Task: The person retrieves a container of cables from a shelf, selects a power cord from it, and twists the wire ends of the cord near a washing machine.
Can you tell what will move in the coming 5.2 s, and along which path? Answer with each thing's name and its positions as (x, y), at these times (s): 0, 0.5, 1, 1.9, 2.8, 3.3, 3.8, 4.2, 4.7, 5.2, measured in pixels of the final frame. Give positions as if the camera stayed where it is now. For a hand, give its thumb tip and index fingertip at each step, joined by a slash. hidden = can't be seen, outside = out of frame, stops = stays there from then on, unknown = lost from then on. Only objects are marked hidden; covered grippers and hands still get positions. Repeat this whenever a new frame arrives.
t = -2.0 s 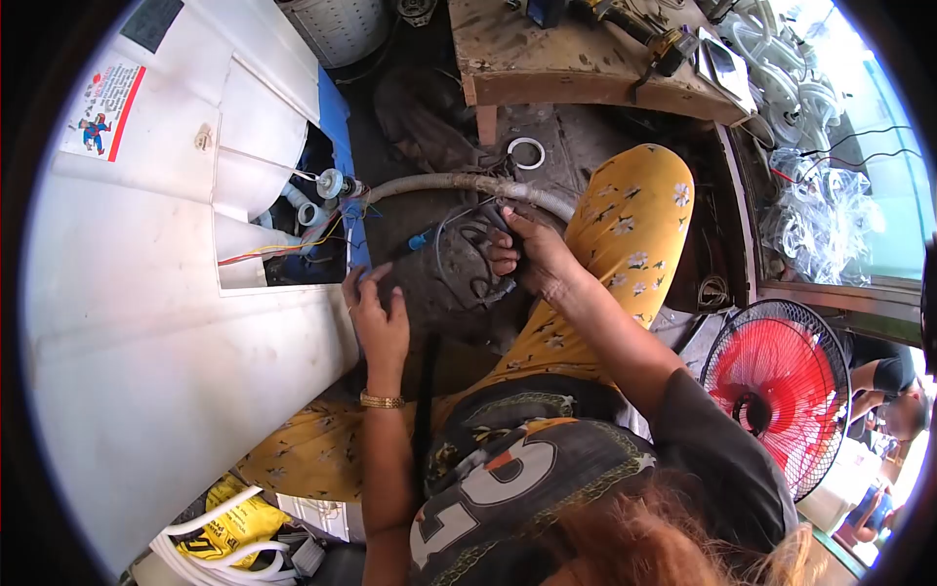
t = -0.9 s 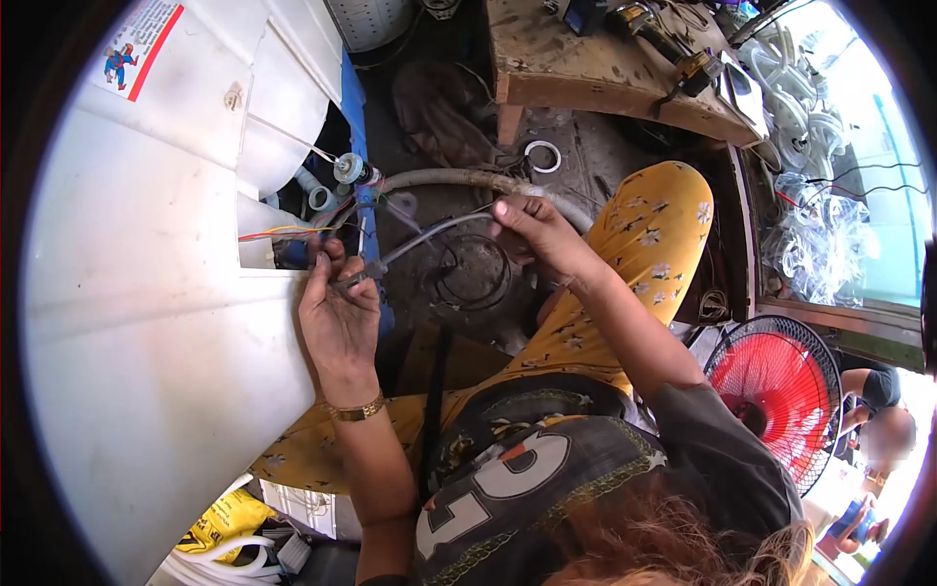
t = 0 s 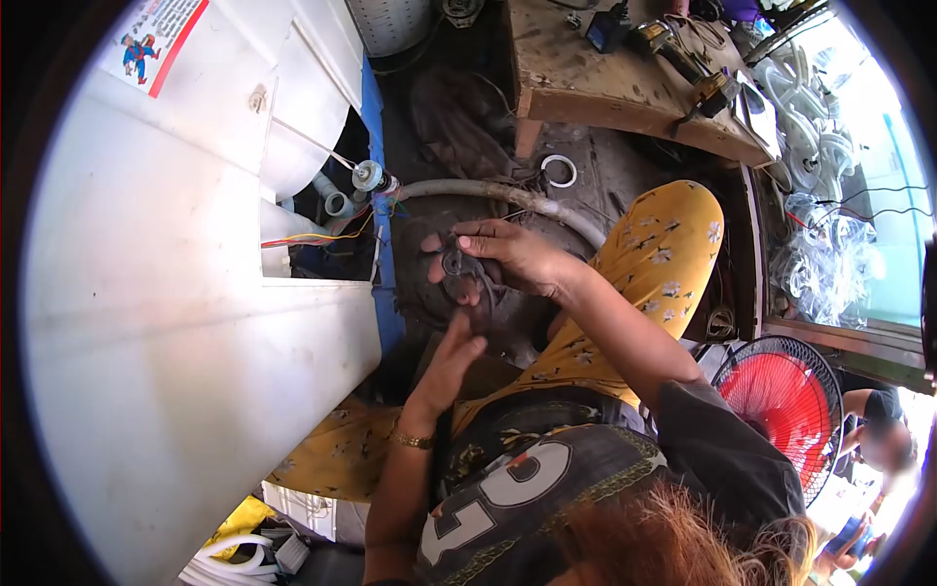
dark grey power cord: (455, 267) (453, 273) (533, 212) (462, 204) (533, 217) (516, 189) (482, 200) (485, 213) (459, 224) (427, 245)
left hand: (474, 333)/(486, 304) (423, 241)/(433, 233) (375, 208)/(388, 207) (368, 207)/(390, 212) (429, 234)/(410, 209) (483, 267)/(490, 248) (467, 234)/(481, 226) (461, 252)/(485, 271) (316, 124)/(322, 125) (240, 64)/(294, 26)
right hand: (460, 236)/(432, 244) (446, 250)/(442, 267) (576, 208)/(573, 239) (527, 225)/(517, 238) (539, 182)/(517, 194) (555, 91)/(521, 109) (494, 147)/(473, 175) (506, 108)/(492, 135) (498, 281)/(486, 309) (525, 272)/(522, 270)

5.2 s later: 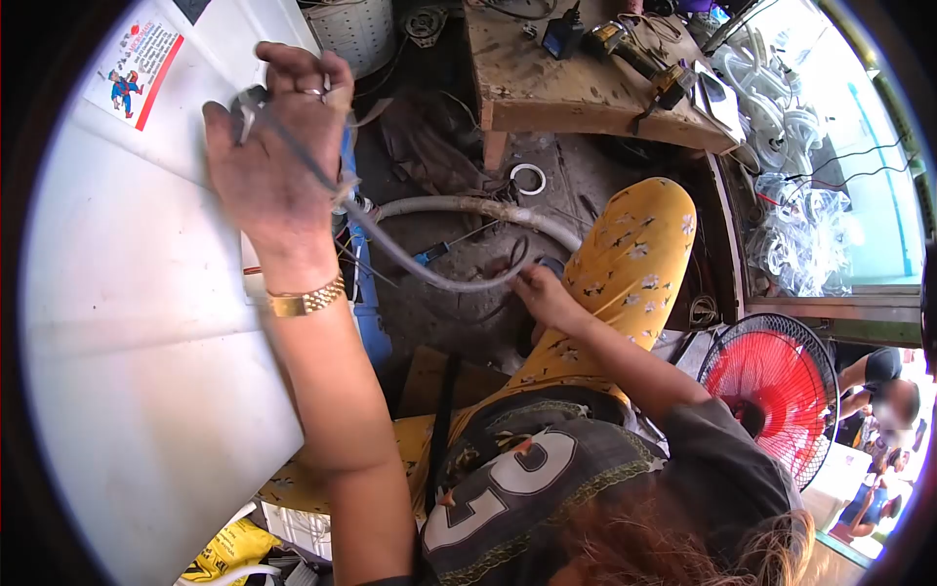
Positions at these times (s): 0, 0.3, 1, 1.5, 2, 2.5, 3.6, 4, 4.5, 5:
dark grey power cord: (403, 259) (494, 122) (455, 230) (439, 238) (475, 248) (448, 279) (406, 291) (395, 287) (427, 254) (445, 240)
left hand: (218, 98)/(266, 60) (296, 145)/(302, 138) (395, 221)/(370, 180) (438, 259)/(462, 256) (456, 312)/(475, 334) (406, 393)/(429, 413) (391, 306)/(413, 330) (389, 355)/(408, 376) (427, 322)/(445, 345) (436, 241)/(432, 224)
right hand: (501, 279)/(498, 277) (561, 207)/(545, 216) (521, 251)/(537, 241) (444, 189)/(420, 222) (483, 129)/(494, 141) (500, 107)/(489, 109) (391, 202)/(381, 223) (453, 105)/(433, 119) (429, 120)/(424, 123) (447, 216)/(416, 244)

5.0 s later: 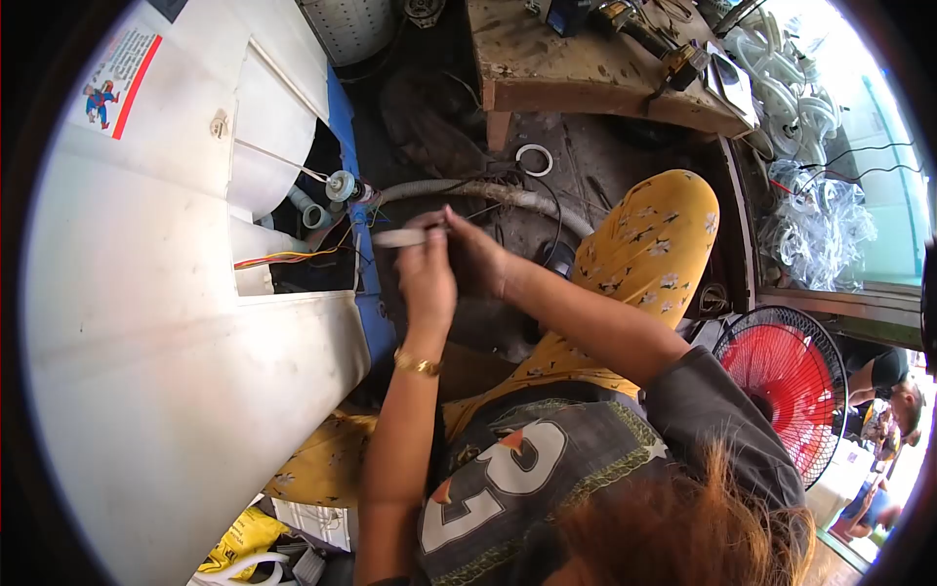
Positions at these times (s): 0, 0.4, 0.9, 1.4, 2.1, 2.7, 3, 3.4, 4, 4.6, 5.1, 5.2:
dark grey power cord: (444, 230) (481, 242) (455, 259) (460, 251) (498, 186) (441, 265) (460, 300) (448, 244) (440, 246) (438, 263) (441, 277) (439, 279)
left hand: (434, 232)/(430, 213) (467, 252)/(446, 217) (449, 312)/(435, 290) (411, 253)/(411, 253) (406, 288)/(427, 318) (452, 278)/(452, 285) (438, 300)/(456, 351) (405, 315)/(423, 315) (419, 260)/(417, 251) (419, 278)/(415, 275) (418, 300)/(424, 302) (419, 304)/(427, 303)
right hand: (446, 204)/(415, 234) (537, 149)/(523, 155) (476, 268)/(468, 254) (460, 252)/(462, 249) (562, 76)/(572, 74) (471, 270)/(463, 246) (505, 270)/(490, 263) (498, 187)/(503, 180) (457, 233)/(453, 231) (464, 249)/(468, 240) (460, 293)/(453, 262) (464, 296)/(456, 264)

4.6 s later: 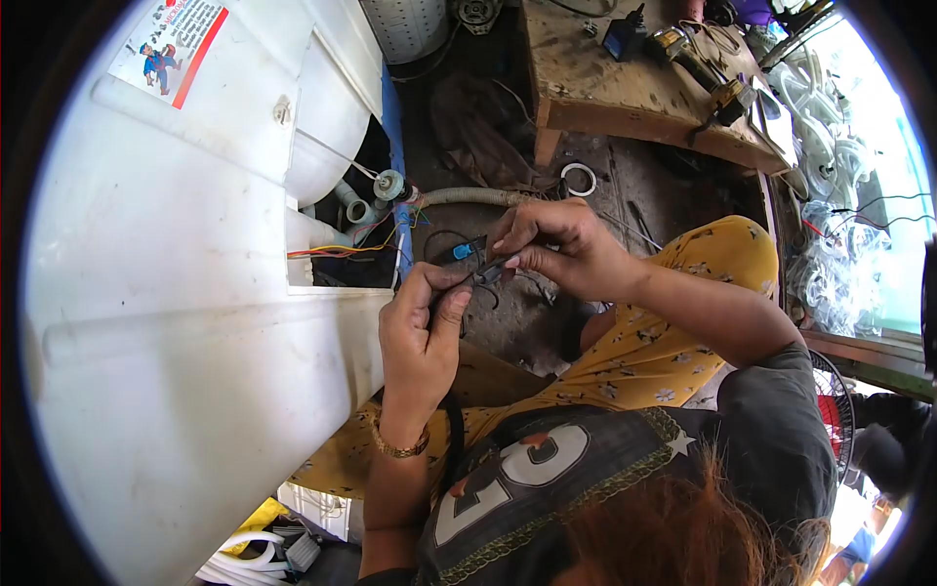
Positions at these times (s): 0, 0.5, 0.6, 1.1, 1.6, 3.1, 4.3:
dark grey power cord: (483, 274) (484, 288) (481, 289) (480, 298) (480, 255) (494, 313) (466, 294)
left hand: (464, 286)/(460, 283) (460, 306)/(464, 309) (460, 310)/(466, 310) (455, 314)/(457, 296) (453, 254)/(480, 244) (473, 277)/(474, 278) (390, 231)/(402, 237)
right hand: (509, 265)/(514, 256) (501, 305)/(497, 275) (504, 308)/(499, 277) (493, 292)/(507, 318) (500, 260)/(506, 252) (538, 367)/(546, 363) (494, 312)/(474, 317)

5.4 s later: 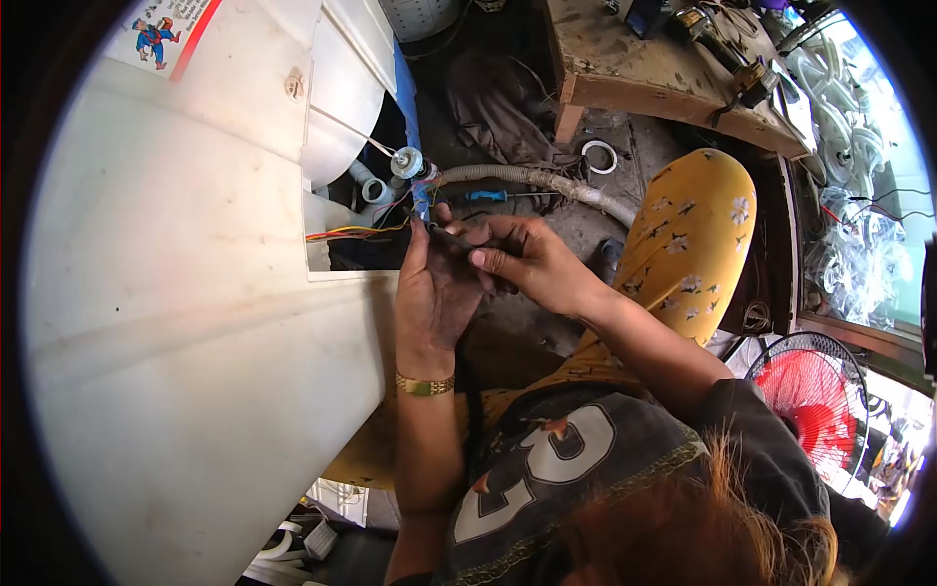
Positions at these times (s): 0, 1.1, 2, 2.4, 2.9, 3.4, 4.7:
dark grey power cord: (454, 245) (470, 260) (468, 279) (439, 272) (437, 253) (446, 256) (480, 309)
left hand: (410, 221)/(442, 212) (397, 217)/(417, 210) (418, 161)/(427, 164) (410, 176)/(434, 171) (421, 270)/(433, 253) (448, 282)/(466, 272) (434, 435)/(447, 417)
right hand: (472, 251)/(460, 254) (488, 261)/(472, 283) (523, 339)/(526, 326) (458, 305)/(455, 297) (448, 226)/(435, 235) (442, 213)/(430, 221) (501, 167)/(499, 174)

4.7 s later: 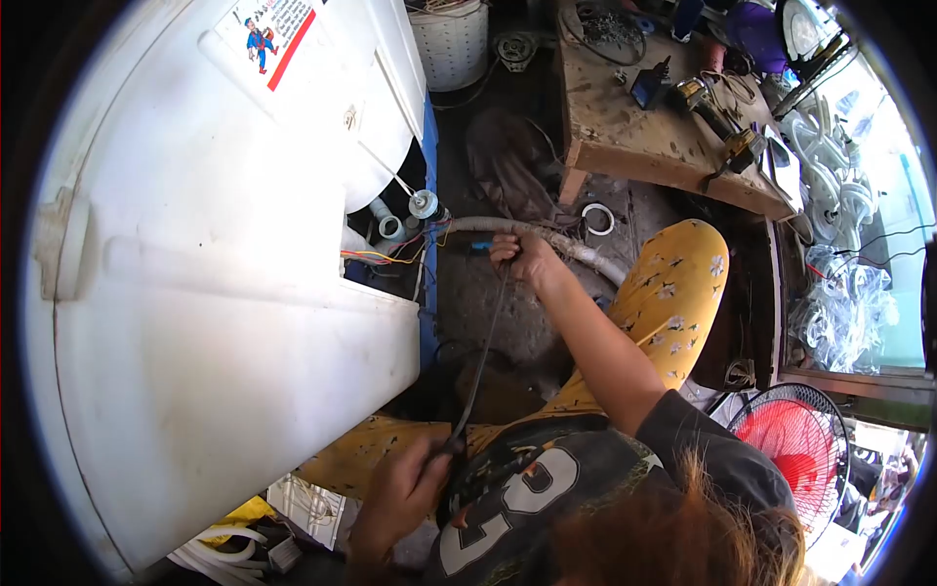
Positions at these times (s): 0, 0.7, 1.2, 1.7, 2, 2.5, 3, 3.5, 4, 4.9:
dark grey power cord: (485, 352) (514, 262) (515, 331) (436, 371) (508, 347) (505, 311) (550, 273) (548, 259) (568, 227) (523, 278)
left hand: (440, 462)/(452, 446) (399, 452)/(388, 393) (505, 388)/(513, 384) (382, 491)/(396, 484) (493, 377)/(501, 368) (520, 342)/(527, 324) (469, 351)/(468, 343) (500, 312)/(499, 286) (498, 294)/(490, 266) (517, 292)/(509, 273)
right hand: (509, 223)/(508, 229) (521, 247)/(493, 267) (546, 216)/(544, 222) (661, 202)/(649, 209) (527, 237)/(513, 238) (536, 249)/(522, 243) (629, 167)/(629, 160) (566, 233)/(560, 224) (602, 191)/(596, 198) (544, 275)/(542, 258)

